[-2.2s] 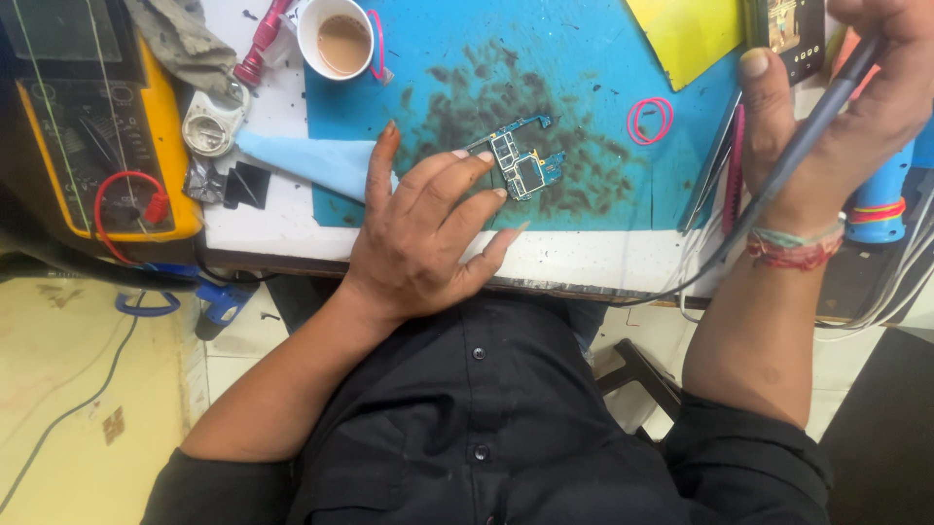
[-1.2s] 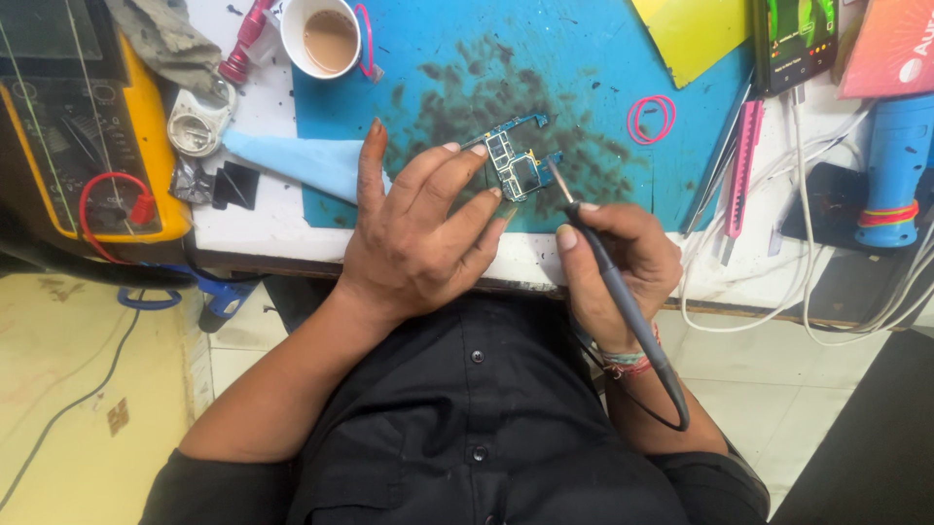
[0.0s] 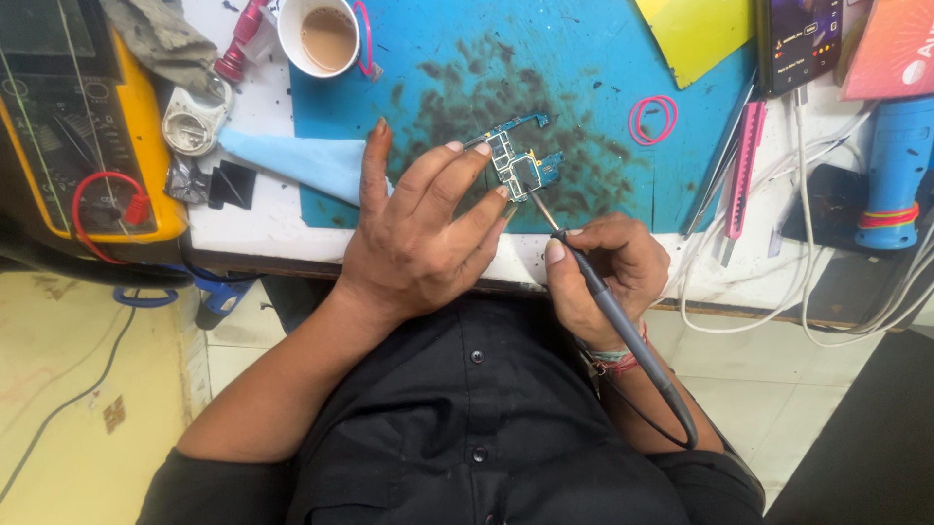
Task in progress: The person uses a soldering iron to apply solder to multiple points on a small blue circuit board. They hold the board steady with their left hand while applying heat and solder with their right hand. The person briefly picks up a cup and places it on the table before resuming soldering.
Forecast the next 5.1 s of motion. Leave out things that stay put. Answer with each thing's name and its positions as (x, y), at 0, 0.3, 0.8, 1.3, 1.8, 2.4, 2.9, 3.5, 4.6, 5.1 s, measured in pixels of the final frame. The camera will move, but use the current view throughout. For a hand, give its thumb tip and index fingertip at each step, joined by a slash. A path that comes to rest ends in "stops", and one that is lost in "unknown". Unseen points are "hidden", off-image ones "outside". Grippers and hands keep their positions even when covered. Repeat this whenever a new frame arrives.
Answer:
right hand: (558, 243)/(578, 238) (556, 243)/(576, 240) (554, 244)/(574, 239) (554, 243)/(574, 240) (555, 243)/(575, 240) (554, 241)/(574, 238) (554, 243)/(575, 238) (554, 243)/(575, 239) (538, 241)/(563, 241) (537, 239)/(562, 238)

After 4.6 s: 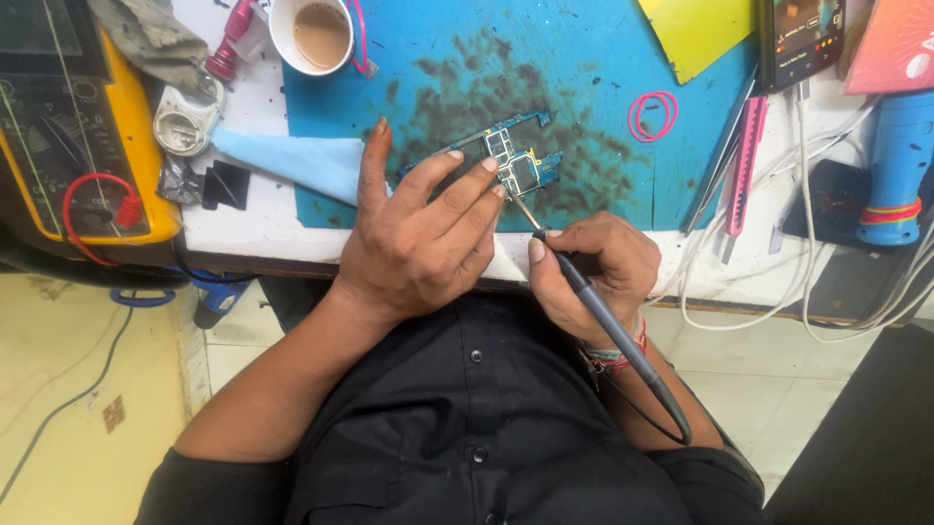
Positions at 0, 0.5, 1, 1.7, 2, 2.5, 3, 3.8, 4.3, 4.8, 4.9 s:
grey soldering iron: (584, 289) (583, 287) (582, 287) (848, 192) (829, 155) (837, 140) (803, 60) (587, 286) stops
right hand: (536, 241)/(562, 240) (535, 238)/(561, 238) (535, 237)/(561, 239) (789, 150)/(868, 117) (738, 136)/(862, 78) (739, 137)/(860, 61) (728, 72)/outside (550, 244)/(567, 224) (542, 241)/(557, 233) stops

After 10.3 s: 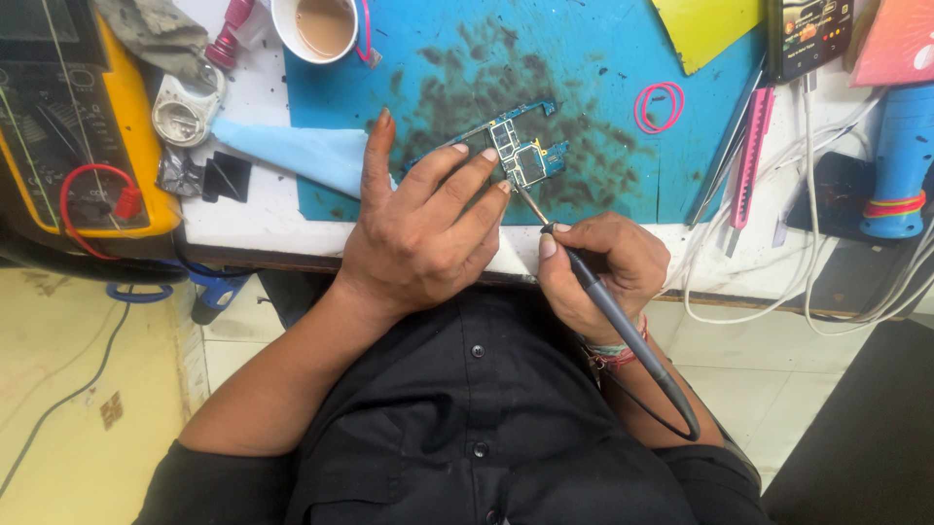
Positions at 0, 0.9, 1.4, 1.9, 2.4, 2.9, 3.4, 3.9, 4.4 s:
grey soldering iron: (594, 287) (594, 285) (593, 285) (591, 285) (589, 285) (831, 169) (830, 139) (825, 140) (815, 183)
right hand: (548, 235)/(565, 233) (546, 236)/(563, 231) (547, 236)/(561, 232) (545, 236)/(561, 230) (546, 234)/(561, 226) (765, 129)/(895, 75) (733, 122)/(866, 67) (736, 118)/(857, 69) (755, 153)/(853, 83)

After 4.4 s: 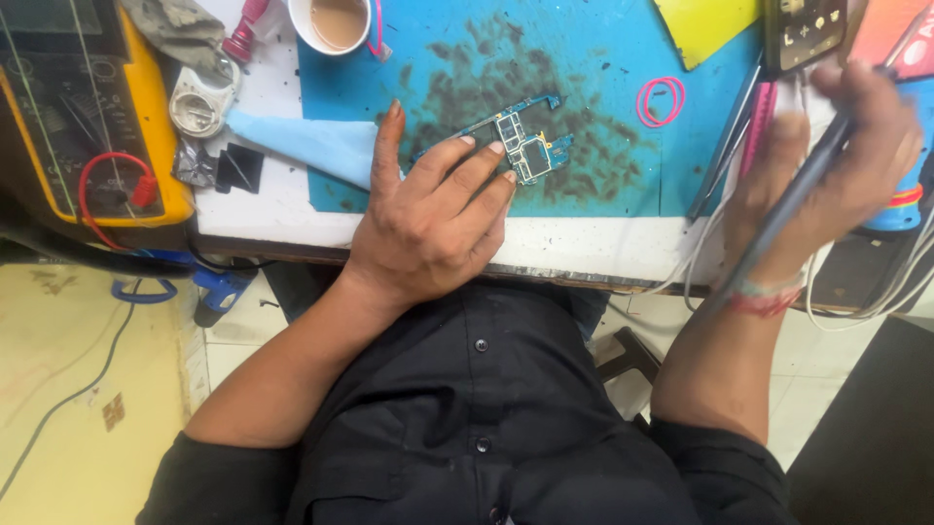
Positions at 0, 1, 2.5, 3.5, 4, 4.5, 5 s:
grey soldering iron: (817, 163) (620, 269) (616, 262) (614, 262) (616, 263) (606, 248) (554, 303)
left hand: (494, 203)/(505, 175) (497, 200)/(498, 177) (496, 199)/(499, 173) (397, 128)/(327, 68) (377, 70)/outside outside/(540, 524) outside
right hand: (757, 134)/(854, 63) (581, 220)/(601, 212) (580, 211)/(596, 208) (577, 207)/(595, 206) (578, 204)/(596, 203) (571, 200)/(588, 195) (516, 263)/(529, 255)

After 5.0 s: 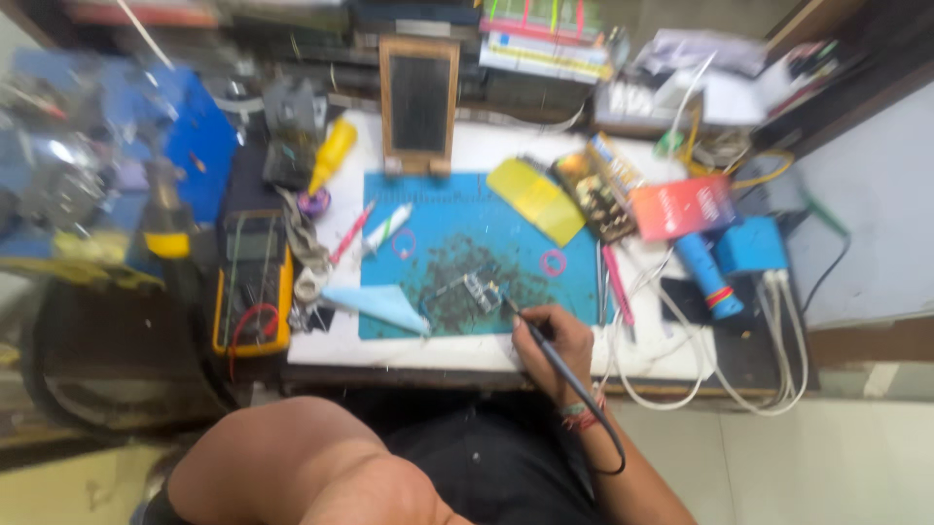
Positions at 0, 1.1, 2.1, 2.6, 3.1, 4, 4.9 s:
grey soldering iron: (549, 351) (602, 333) (590, 332) (585, 329) (584, 330) (610, 334) (576, 339)
small blue circuit board: (480, 290) (480, 290) (513, 239) (513, 240) (512, 241) hidden (517, 230)
left hand: (575, 472)/(538, 409) (264, 284)/(207, 198) (512, 270)/(510, 244) unknown
right hand: (516, 317)/(526, 311) (573, 287)/(586, 280) (558, 287)/(570, 285) (552, 286)/(568, 282) (552, 285)/(565, 281) (584, 293)/(604, 285) (541, 300)/(553, 290)

